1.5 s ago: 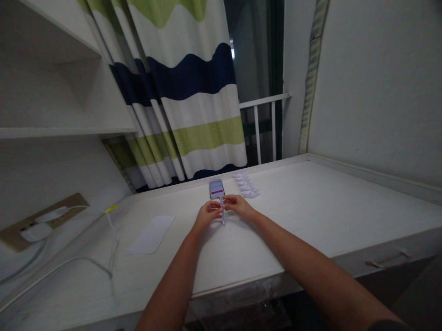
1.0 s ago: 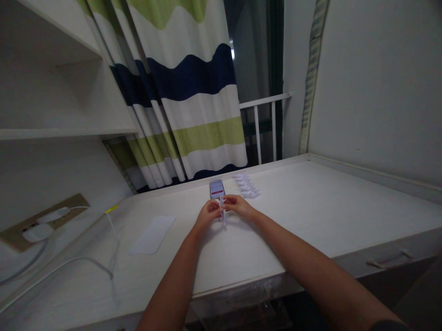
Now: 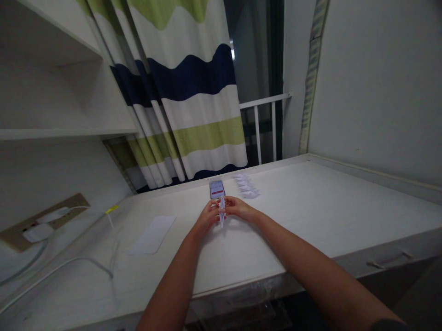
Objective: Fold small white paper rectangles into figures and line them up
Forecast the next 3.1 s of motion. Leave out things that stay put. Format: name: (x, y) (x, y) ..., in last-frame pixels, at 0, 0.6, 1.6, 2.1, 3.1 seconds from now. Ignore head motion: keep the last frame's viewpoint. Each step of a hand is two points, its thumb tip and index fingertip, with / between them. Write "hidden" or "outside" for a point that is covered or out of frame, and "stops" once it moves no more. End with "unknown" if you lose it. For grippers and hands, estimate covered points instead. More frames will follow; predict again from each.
white folded paper boat: (222, 212) (222, 215) (223, 209) (223, 208) (222, 203)
right hand: (222, 212)/(217, 203) (225, 215)/(219, 206) (225, 210)/(221, 203) (224, 207)/(220, 203) (227, 196)/(228, 200)

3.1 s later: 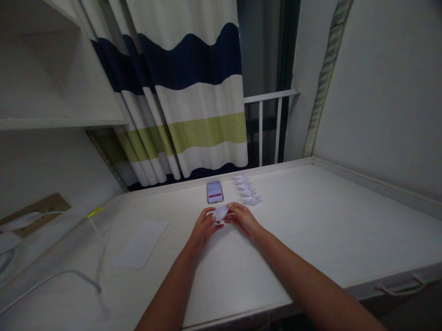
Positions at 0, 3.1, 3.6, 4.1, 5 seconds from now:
white folded paper boat: (221, 213) (257, 175) stops
left hand: (217, 216)/(215, 211) (223, 215)/(225, 216) (223, 215)/(225, 216) (221, 213)/(223, 214) (205, 212)/(205, 211)
right hand: (227, 205)/(227, 209) (263, 169)/(262, 174) (261, 172)/(261, 176) (262, 171)/(261, 173) (217, 206)/(220, 206)

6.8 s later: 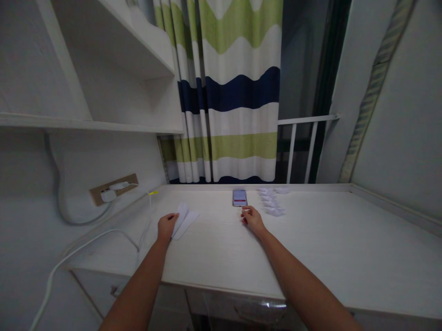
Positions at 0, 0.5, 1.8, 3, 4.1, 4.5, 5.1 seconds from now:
white paper rectangle: (180, 218) (173, 215) (239, 207) (239, 212) (243, 198) (245, 181) (243, 168)
left hand: (178, 214)/(179, 215) (171, 211)/(173, 213) (231, 202)/(232, 206) (231, 204)/(233, 204) (243, 196)/(241, 194) (244, 181)/(244, 183) (241, 167)/(241, 170)
right hand: (242, 210)/(243, 209) (242, 211)/(243, 210) (249, 207)/(252, 207) (251, 208)/(246, 208) (247, 198)/(248, 196) (248, 182)/(248, 182) (245, 163)/(246, 168)

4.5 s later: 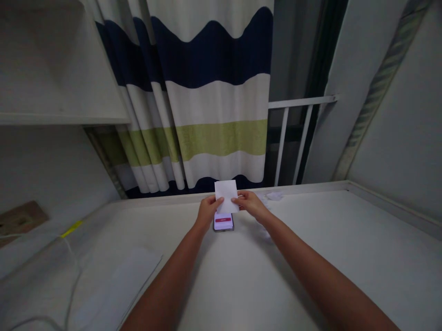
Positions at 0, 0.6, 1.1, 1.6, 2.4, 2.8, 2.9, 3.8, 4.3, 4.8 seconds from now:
white paper rectangle: (227, 197) (223, 173) (224, 194) (228, 237) (228, 277) (225, 275) (223, 277) (230, 279) (231, 279) (234, 283)
left hand: (225, 199)/(225, 199) (220, 174)/(221, 178) (223, 195)/(223, 196) (224, 242)/(226, 236) (225, 282)/(224, 277) (221, 282)/(219, 281) (220, 282)/(218, 282) (228, 283)/(227, 272) (228, 279)/(226, 275) (229, 283)/(226, 279)
right hand: (231, 200)/(232, 198) (226, 170)/(227, 175) (230, 194)/(232, 198) (234, 244)/(240, 250) (236, 296)/(250, 301) (237, 297)/(245, 299) (236, 303)/(245, 299) (239, 286)/(246, 281) (240, 286)/(248, 282) (242, 283)/(248, 277)

